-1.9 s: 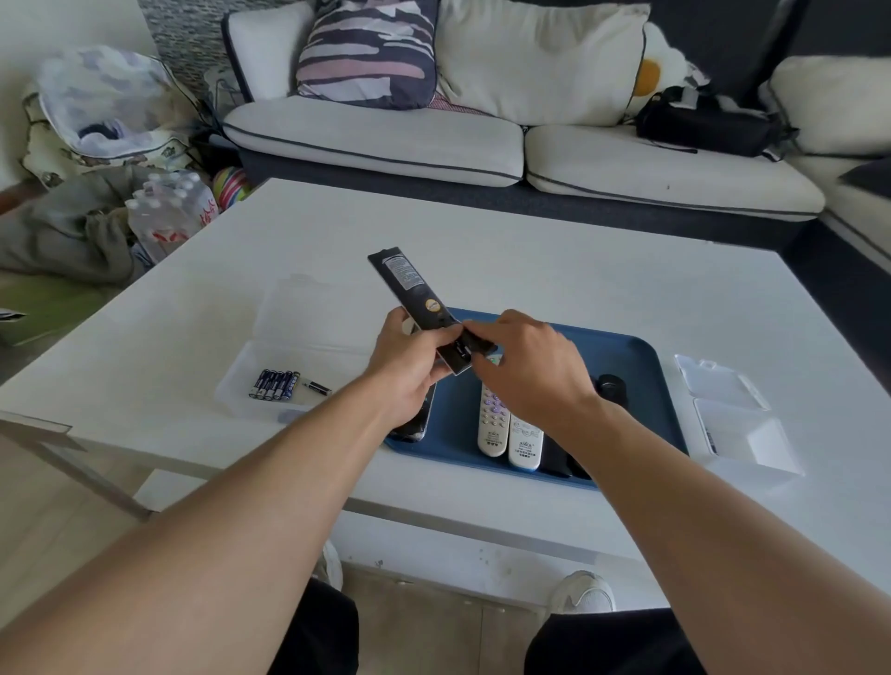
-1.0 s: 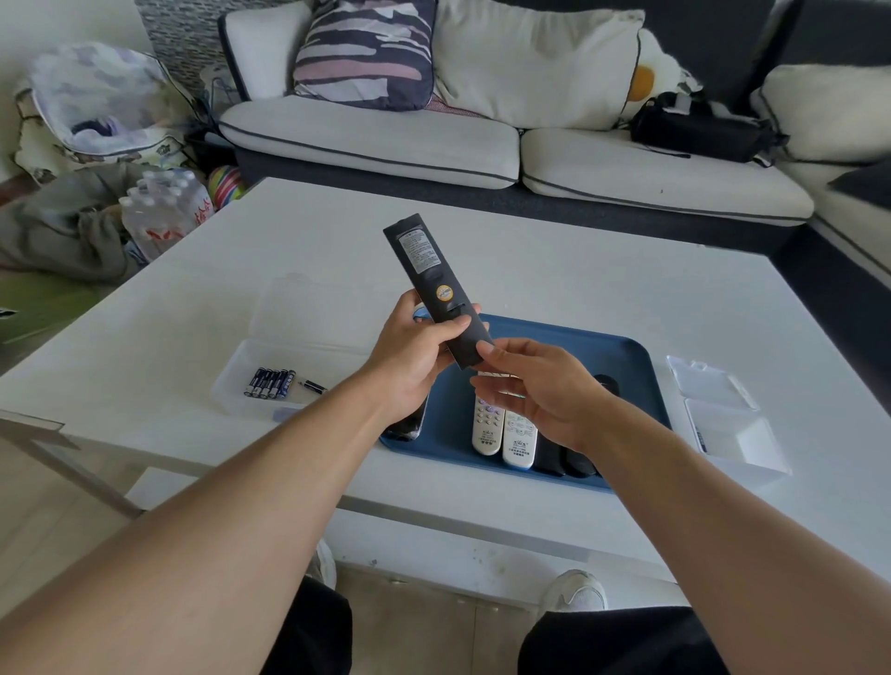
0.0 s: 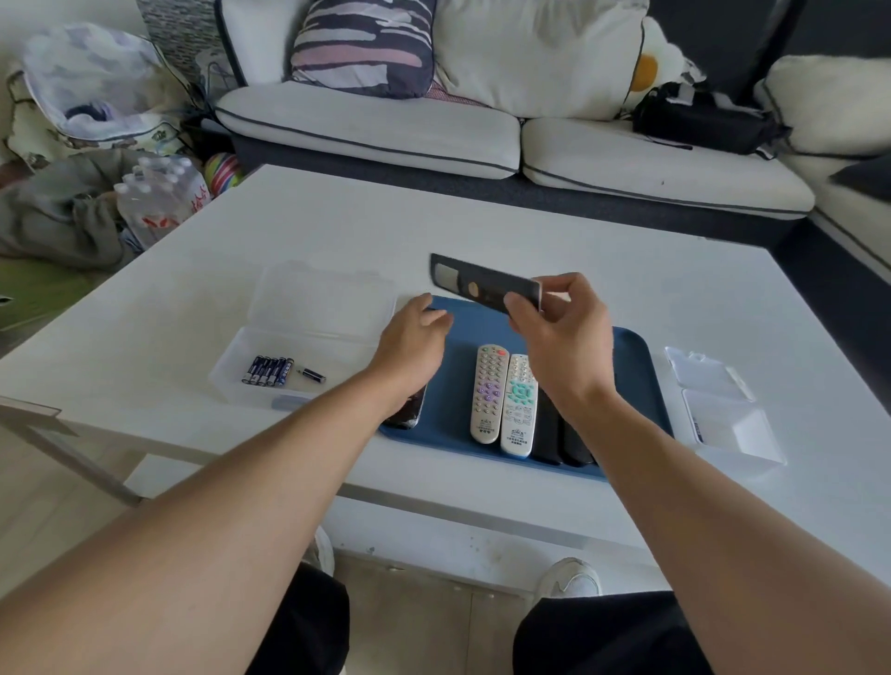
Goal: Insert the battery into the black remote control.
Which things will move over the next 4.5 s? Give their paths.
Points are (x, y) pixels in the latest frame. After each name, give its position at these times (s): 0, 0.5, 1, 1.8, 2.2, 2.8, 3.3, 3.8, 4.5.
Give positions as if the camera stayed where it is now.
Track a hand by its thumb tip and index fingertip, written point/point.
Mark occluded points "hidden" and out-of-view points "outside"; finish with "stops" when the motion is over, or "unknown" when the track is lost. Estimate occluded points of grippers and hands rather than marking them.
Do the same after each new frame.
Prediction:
rectangular remote with black back and white face: (486, 285) (449, 359) (443, 391) stops
rounded black remote with grey face: (489, 394) (489, 394) (489, 394) (458, 373) (435, 336) (498, 321) (500, 340) (495, 346) (479, 354)
black battery cover with white label: hidden hidden hidden hidden (481, 352) (485, 345) (487, 363) (553, 401) hidden
left hand: (452, 312)/(452, 301) (418, 356)/(419, 326) (420, 365)/(424, 323) (442, 398)/(463, 390) (469, 321)/(487, 348) (479, 316)/(497, 322) (483, 332)/(497, 339) (479, 337)/(493, 343) (464, 346)/(487, 354)
right hand: (520, 295)/(533, 296) (456, 391)/(447, 374) (452, 397)/(442, 392) (453, 374)/(491, 378) (482, 345)/(481, 364) (502, 344)/(502, 306) (486, 355)/(497, 332) (550, 376)/(554, 374) (478, 364)/(467, 350)

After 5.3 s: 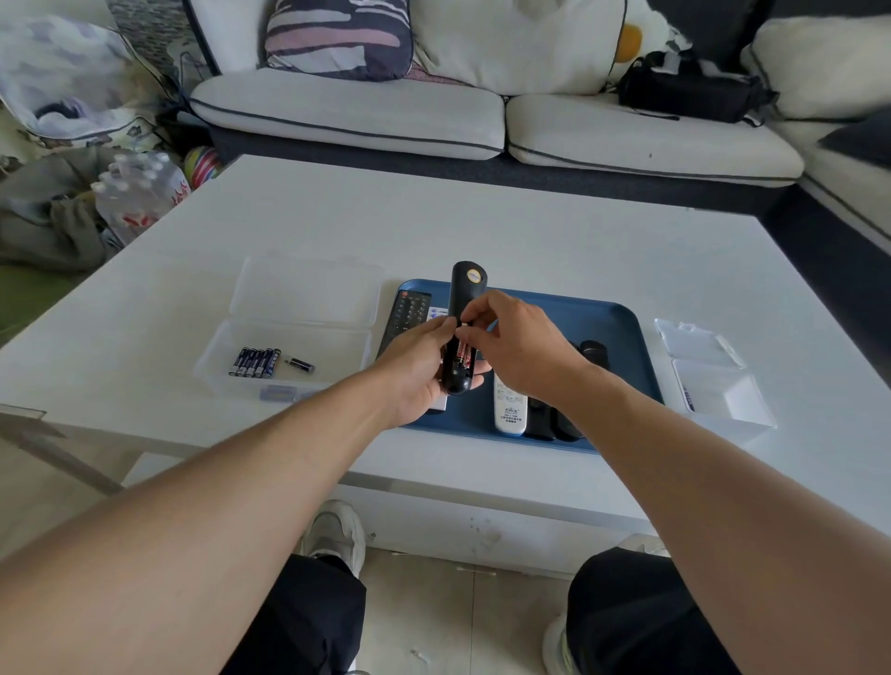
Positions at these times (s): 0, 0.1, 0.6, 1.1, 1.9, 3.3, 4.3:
rounded black remote with grey face: (462, 327) (466, 324) (464, 321) (463, 329) (441, 326) (608, 342) (495, 363)
red battery: (465, 351) (469, 350) (481, 340) hidden hidden hidden (701, 397)
red battery: (458, 351) (462, 351) (464, 345) hidden hidden hidden (724, 405)
left hand: (457, 323)/(476, 329) (455, 322)/(479, 327) (450, 318)/(473, 322) (460, 325)/(476, 335) (430, 318)/(456, 330) (562, 335)/(578, 343) (462, 355)/(481, 357)
right hand: (462, 326)/(466, 322) (464, 331)/(470, 320) (490, 319)/(482, 328) (459, 354)/(449, 351) (462, 358)/(437, 341) (721, 398)/(709, 386) (483, 389)/(472, 367)

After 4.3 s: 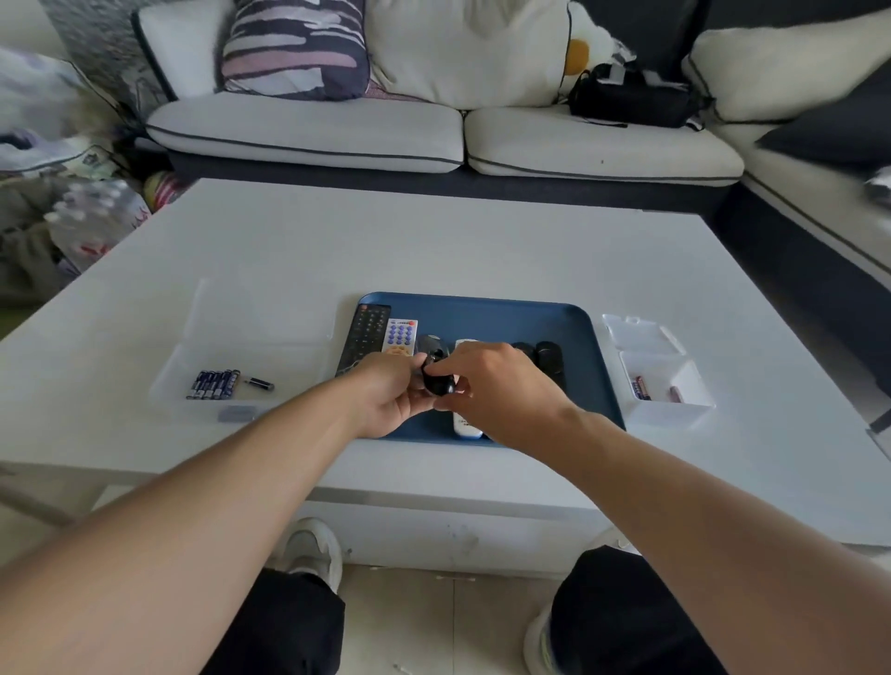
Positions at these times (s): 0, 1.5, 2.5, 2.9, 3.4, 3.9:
rounded black remote with grey face: (436, 369) (365, 376) (365, 376) (365, 376) (365, 376) (421, 398)
large clear plastic battery box: (251, 355) (251, 359) (245, 338) (245, 363) (238, 359) (238, 359)
dark blue battery: hidden hidden hidden hidden (360, 310) (452, 349)
dark blue battery: hidden hidden hidden hidden (370, 320) (483, 357)
left hand: (417, 364)/(436, 364) (210, 380)/(215, 343) (155, 367)/(167, 321) (160, 386)/(169, 348) (244, 336)/(237, 307) (428, 400)/(399, 410)
right hand: (434, 395)/(424, 374) (302, 383)/(277, 376) (310, 396)/(274, 405) (295, 381)/(260, 382) (365, 301)/(346, 291) (452, 337)/(451, 341)

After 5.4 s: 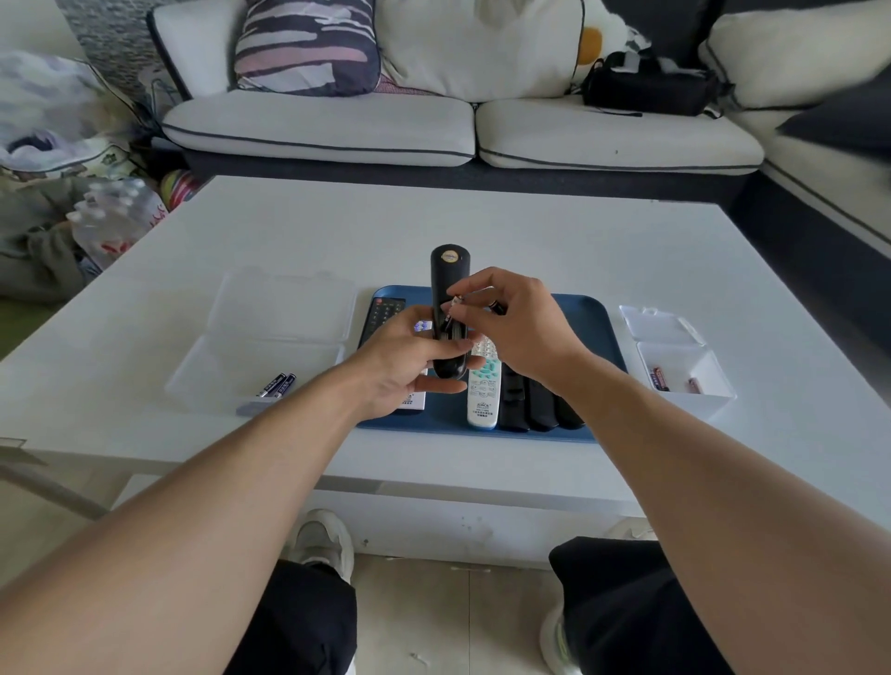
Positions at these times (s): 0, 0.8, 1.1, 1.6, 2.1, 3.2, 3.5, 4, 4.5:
rounded black remote with grey face: (450, 312) (437, 320) (415, 317) (399, 313) (400, 313) (386, 305) (386, 308) (403, 315) (405, 315)
dark blue battery: (454, 305) (439, 347) (424, 342) (413, 334) (418, 334) hidden hidden hidden hidden
dark blue battery: hidden (490, 313) (503, 327) (462, 290) (449, 307) (431, 327) (422, 336) stops
left hand: (472, 342)/(460, 318) (443, 317)/(464, 332) (423, 317)/(443, 327) (404, 309)/(426, 314) (410, 315)/(426, 317) (422, 314)/(420, 310) (419, 318)/(418, 314) (434, 327)/(434, 315) (427, 326)/(430, 315)
right hand: (455, 308)/(454, 296) (437, 330)/(456, 311) (495, 316)/(472, 296) (461, 285)/(446, 290) (452, 331)/(450, 311) (433, 344)/(444, 329) (434, 351)/(431, 342) (423, 355)/(452, 340) (423, 352)/(449, 343)

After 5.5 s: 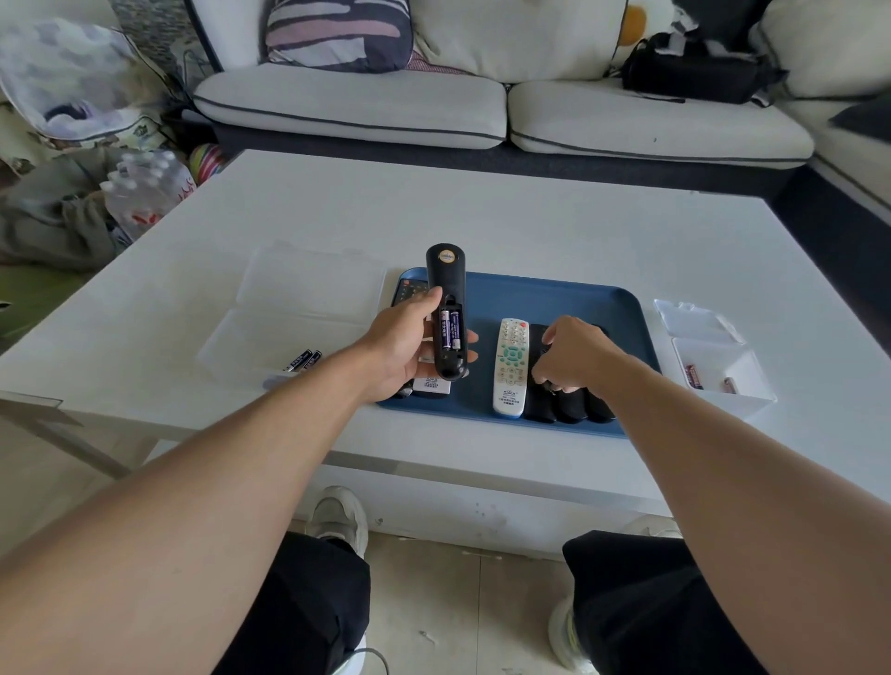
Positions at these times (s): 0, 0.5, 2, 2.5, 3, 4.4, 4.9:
rounded black remote with grey face: (448, 310) (455, 307) (500, 317) (471, 291) (470, 332) (465, 345) (467, 349)
black battery cover with white label: (544, 383) (511, 311) (487, 339) (454, 310) hidden hidden hidden
left hand: (440, 291)/(461, 314) (445, 289)/(464, 309) (491, 299)/(502, 321) (446, 270)/(475, 303) (453, 323)/(470, 328) (435, 369)/(442, 347) (478, 379)/(488, 350)
right hand: (551, 373)/(551, 357) (516, 317)/(516, 287) (487, 335)/(509, 307) (492, 312)/(506, 315) (467, 357)/(471, 323) (462, 393)/(455, 370) (510, 375)/(515, 357)

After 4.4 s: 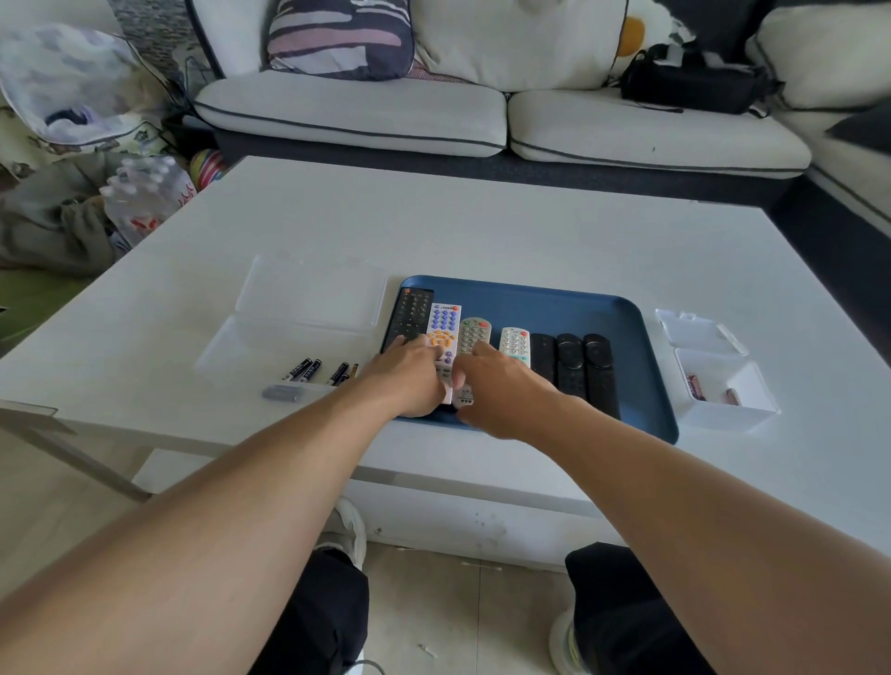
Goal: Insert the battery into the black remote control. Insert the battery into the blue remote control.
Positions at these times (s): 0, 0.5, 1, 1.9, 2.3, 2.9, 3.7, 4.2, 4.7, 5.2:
rounded black remote with grey face: (469, 359) (471, 363) (472, 359) (487, 392) stops
blue remote with white face: (515, 348) (515, 348) (504, 373) (524, 307) (499, 303) (501, 308) (503, 332) (482, 329) (494, 327) (504, 324)
blue battery cover: hidden hidden hidden hidden (495, 336) (480, 344) (482, 355) (543, 414) (529, 423) (529, 423)
left hand: (436, 378)/(443, 356) (479, 388)/(489, 359) (473, 393)/(487, 371) (482, 308)/(499, 314) (477, 295)/(485, 300) (464, 299)/(496, 305) (477, 315)/(500, 335) (465, 316)/(489, 326) stops
right hand: (464, 404)/(456, 380) (511, 385)/(517, 366) (481, 396)/(513, 359) (513, 320)/(501, 338) (506, 329)/(490, 337) (486, 326)/(488, 309) (478, 350)/(504, 338) (543, 403)/(559, 398) (539, 401)/(570, 391) (494, 339)/(479, 329)

